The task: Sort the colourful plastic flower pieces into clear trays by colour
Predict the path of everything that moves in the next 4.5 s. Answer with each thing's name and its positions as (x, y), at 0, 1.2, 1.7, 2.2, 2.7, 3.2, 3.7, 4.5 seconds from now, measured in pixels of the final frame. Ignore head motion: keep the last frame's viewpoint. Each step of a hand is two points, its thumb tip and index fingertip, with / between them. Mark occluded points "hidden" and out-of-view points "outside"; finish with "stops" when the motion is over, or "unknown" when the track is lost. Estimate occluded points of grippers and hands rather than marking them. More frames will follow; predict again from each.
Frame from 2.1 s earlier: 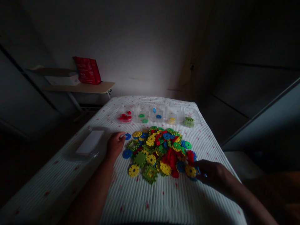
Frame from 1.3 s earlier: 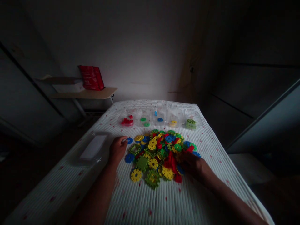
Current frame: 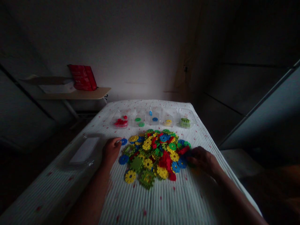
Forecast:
blue plastic flower pieces: (189, 154) (195, 151) (204, 147) (196, 150) (190, 152) (191, 154) (191, 152) (173, 132)
right hand: (189, 157)/(191, 155) (196, 153)/(193, 149) (205, 147)/(202, 145) (188, 154)/(184, 150) (194, 156)/(190, 150) (193, 156)/(193, 154) (193, 155)/(196, 155) (175, 133)/(177, 130)

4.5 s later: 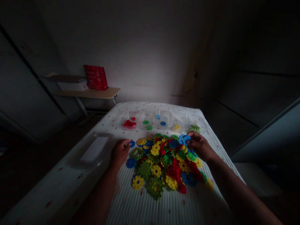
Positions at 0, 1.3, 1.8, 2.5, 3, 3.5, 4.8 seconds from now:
blue plastic flower pieces: (184, 139) (163, 119) stops
yellow plastic flower pieces: (209, 184) (209, 184) (209, 184) (208, 182) (210, 161) (201, 162) (189, 128)
right hand: (188, 141)/(189, 138) (201, 161)/(203, 164) (205, 160)/(208, 160) (210, 184)/(212, 182) (209, 164)/(204, 157) (201, 161)/(196, 161) (191, 130)/(191, 129)

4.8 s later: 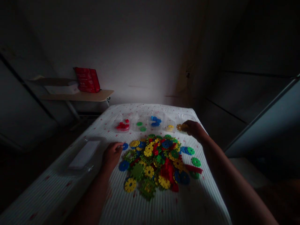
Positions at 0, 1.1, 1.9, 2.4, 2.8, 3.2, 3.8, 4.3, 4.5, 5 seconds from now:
yellow plastic flower pieces: (181, 127) (169, 123) stops
long red plastic piece: (193, 169) (189, 162) (173, 146) (172, 137) (134, 117) (124, 121) stops
left hand: (121, 147)/(123, 145) (121, 147)/(124, 145) (121, 147)/(123, 145) (121, 147)/(124, 145) (121, 147)/(124, 145) (120, 148)/(124, 145) (129, 149)/(132, 141) (132, 150)/(136, 144) (130, 148)/(133, 144) (128, 148)/(129, 145)
right hand: (182, 129)/(182, 128) (194, 166)/(193, 166) (178, 146)/(177, 144) (171, 140)/(175, 140) (128, 119)/(130, 117) (142, 119)/(142, 122) (187, 147)/(184, 146) (185, 146)/(183, 147) (183, 145)/(181, 148) (182, 145)/(181, 146)

